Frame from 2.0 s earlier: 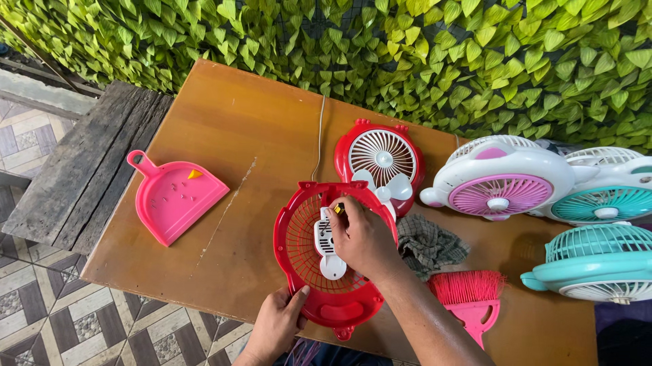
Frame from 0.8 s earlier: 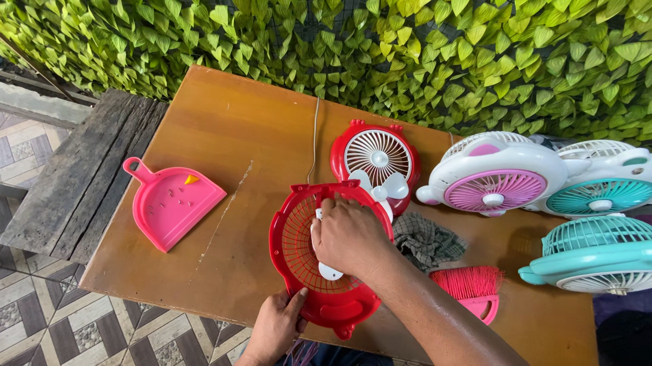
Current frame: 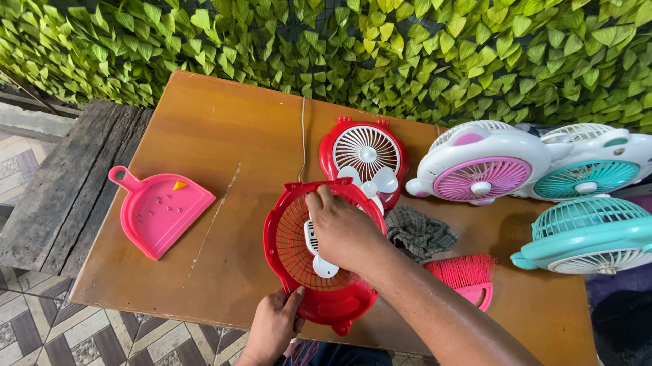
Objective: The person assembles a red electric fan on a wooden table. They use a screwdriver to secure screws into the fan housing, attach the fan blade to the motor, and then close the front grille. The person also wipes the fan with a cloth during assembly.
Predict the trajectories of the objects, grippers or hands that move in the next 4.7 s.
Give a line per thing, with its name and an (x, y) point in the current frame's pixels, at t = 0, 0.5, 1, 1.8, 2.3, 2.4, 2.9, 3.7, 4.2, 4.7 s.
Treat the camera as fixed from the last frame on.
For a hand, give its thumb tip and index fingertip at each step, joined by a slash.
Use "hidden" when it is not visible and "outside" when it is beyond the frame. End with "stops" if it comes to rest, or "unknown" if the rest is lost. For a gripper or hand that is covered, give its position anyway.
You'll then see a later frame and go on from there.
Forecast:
red fan rear housing with white motor: (323, 253) (321, 253) (323, 253) (324, 254) (322, 253) (323, 253) (322, 253) (322, 251) (314, 247) (280, 241)
yellow and black screwdriver: hidden hidden hidden hidden hidden hidden hidden (403, 276) (369, 286) (345, 270)
left hand: (300, 289)/(303, 310) (300, 288)/(303, 310) (300, 288)/(301, 313) (300, 288)/(300, 312) (300, 288)/(301, 313) (301, 288)/(302, 311) (298, 289)/(299, 313) (243, 241)/(251, 249) (247, 301)/(211, 283) (207, 270)/(209, 264)
right hand: (325, 224)/(320, 207) (315, 229)/(313, 200) (301, 222)/(309, 202) (308, 227)/(303, 186) (313, 227)/(299, 195) (309, 234)/(305, 201) (320, 236)/(320, 219) (394, 271)/(394, 286) (354, 278)/(366, 284) (328, 270)/(337, 274)

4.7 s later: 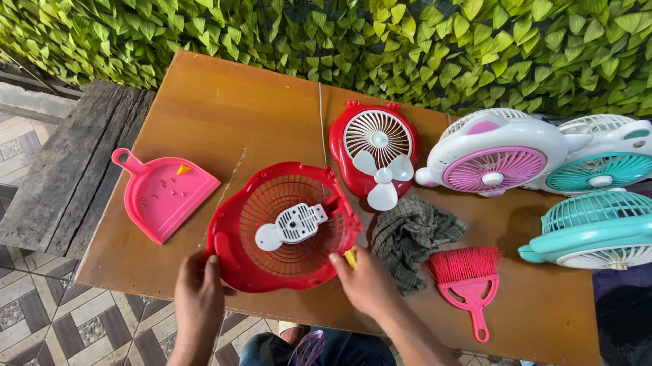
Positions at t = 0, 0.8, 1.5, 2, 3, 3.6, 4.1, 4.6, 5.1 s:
red fan rear housing with white motor: (285, 228) (286, 239) (276, 239) stops
yellow and black screwdriver: (350, 258) (375, 253) (413, 271) (410, 264) (400, 265) (398, 264) (399, 266) (400, 267) (438, 254)
left hand: (212, 255)/(214, 249) (200, 246)/(202, 237) (179, 195)/(169, 197) (180, 197)/(170, 200) (171, 197)/(163, 201) (161, 197)/(152, 201) (169, 187)/(163, 185) (162, 184)/(157, 189) (248, 195)/(244, 183)
right hand: (333, 257)/(342, 262) (364, 248)/(363, 251) (401, 262)/(397, 264) (397, 256)/(391, 257) (387, 260)/(381, 261) (385, 258)/(379, 259) (386, 259)/(380, 261) (388, 262)/(383, 265) (436, 242)/(421, 251)

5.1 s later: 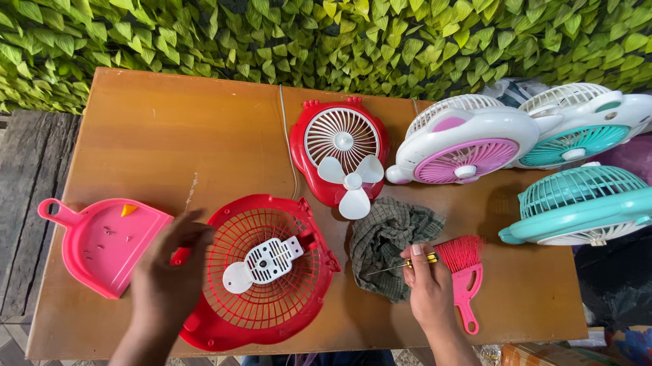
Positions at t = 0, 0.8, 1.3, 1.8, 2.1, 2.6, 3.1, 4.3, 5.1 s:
yellow and black screwdriver: (420, 260) (419, 263) (415, 263) (405, 260) (407, 249) (320, 235) (307, 234) hidden hidden
left hand: (205, 239)/(198, 227) (293, 238)/(293, 239) (295, 241)/(292, 241) (307, 248)/(290, 247) (292, 233)/(289, 236) (277, 285)/(262, 243) stops
right hand: (417, 248)/(403, 259) (415, 252)/(400, 261) (409, 253)/(395, 263) (399, 251)/(386, 261) (402, 239)/(392, 244) (304, 235)/(317, 229) (294, 236)/(305, 229) (285, 234)/(284, 219) (293, 238)/(295, 221)

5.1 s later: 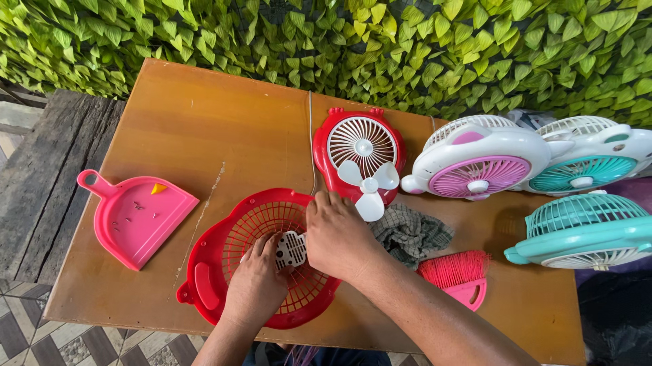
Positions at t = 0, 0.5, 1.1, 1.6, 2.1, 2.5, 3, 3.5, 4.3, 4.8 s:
yellow and black screwdriver: hidden hidden hidden hidden hidden hidden hidden (358, 224) (363, 291) (360, 285)
left hand: (288, 271)/(278, 229) (291, 272)/(280, 229) (292, 269)/(281, 228) (290, 271)/(280, 228) (291, 270)/(280, 230) (290, 270)/(279, 230) (291, 268)/(281, 228) (290, 264)/(274, 229) (294, 269)/(259, 220) (295, 300)/(277, 278)
right hand: (314, 227)/(316, 211) (303, 225)/(298, 206) (314, 243)/(307, 222) (317, 229)/(322, 219) (311, 230)/(322, 219) (312, 242)/(308, 223) (317, 236)/(320, 218) (353, 233)/(354, 219) (369, 278)/(375, 268) (365, 206)/(381, 203)

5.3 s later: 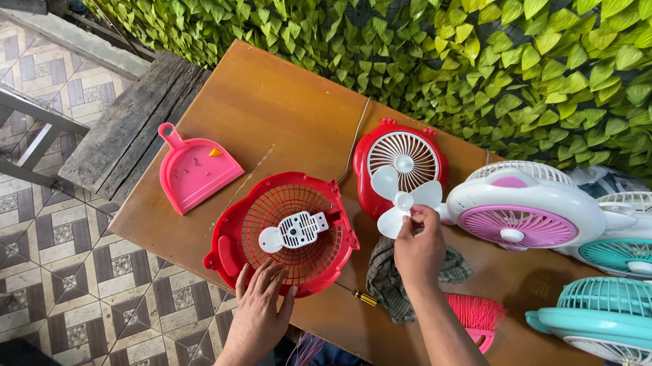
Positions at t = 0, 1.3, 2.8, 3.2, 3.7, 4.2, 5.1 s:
white three-blade fan propeller: (403, 201) (206, 266) (228, 258) (227, 259) (231, 260) (268, 257) (293, 231)
gray-green checked cloth: (402, 272) (398, 229) (349, 216) (349, 213) (427, 245) (409, 261) (423, 263)
left hand: (292, 291)/(282, 272) (201, 274)/(202, 257) (219, 261)/(226, 252) (218, 260)/(225, 254) (222, 261)/(223, 253) (268, 257)/(267, 250) (292, 231)/(292, 228)
right hand: (404, 218)/(413, 210) (405, 234)/(420, 215) (315, 232)/(321, 225) (314, 223)/(318, 217) (405, 239)/(417, 233) (397, 257)/(413, 235) (318, 216)/(323, 213)

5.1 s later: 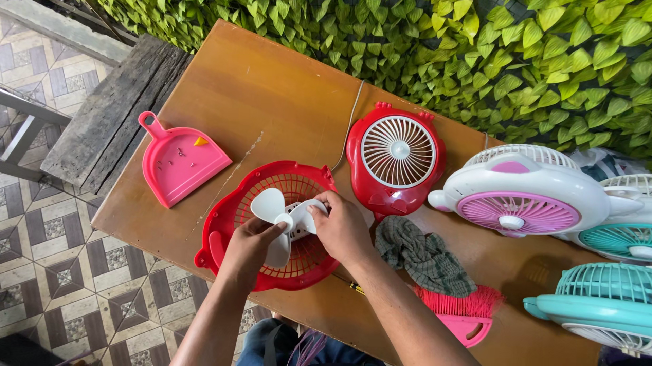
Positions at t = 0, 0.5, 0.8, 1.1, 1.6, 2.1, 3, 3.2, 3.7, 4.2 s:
left hand: (283, 223)/(283, 219) (286, 223)/(281, 219) (286, 223)/(279, 220) (287, 222)/(280, 221) (285, 223)/(281, 221) (272, 217)/(262, 206) (206, 266)/(210, 260) (213, 267)/(217, 261) stops
right hand: (309, 208)/(314, 204) (310, 209)/(316, 204) (309, 210)/(317, 205) (311, 210)/(318, 203) (313, 219)/(320, 210) (312, 222)/(312, 198) (294, 246)/(295, 215) (318, 227)/(322, 204) (294, 215)/(305, 195) (279, 238)/(283, 198)

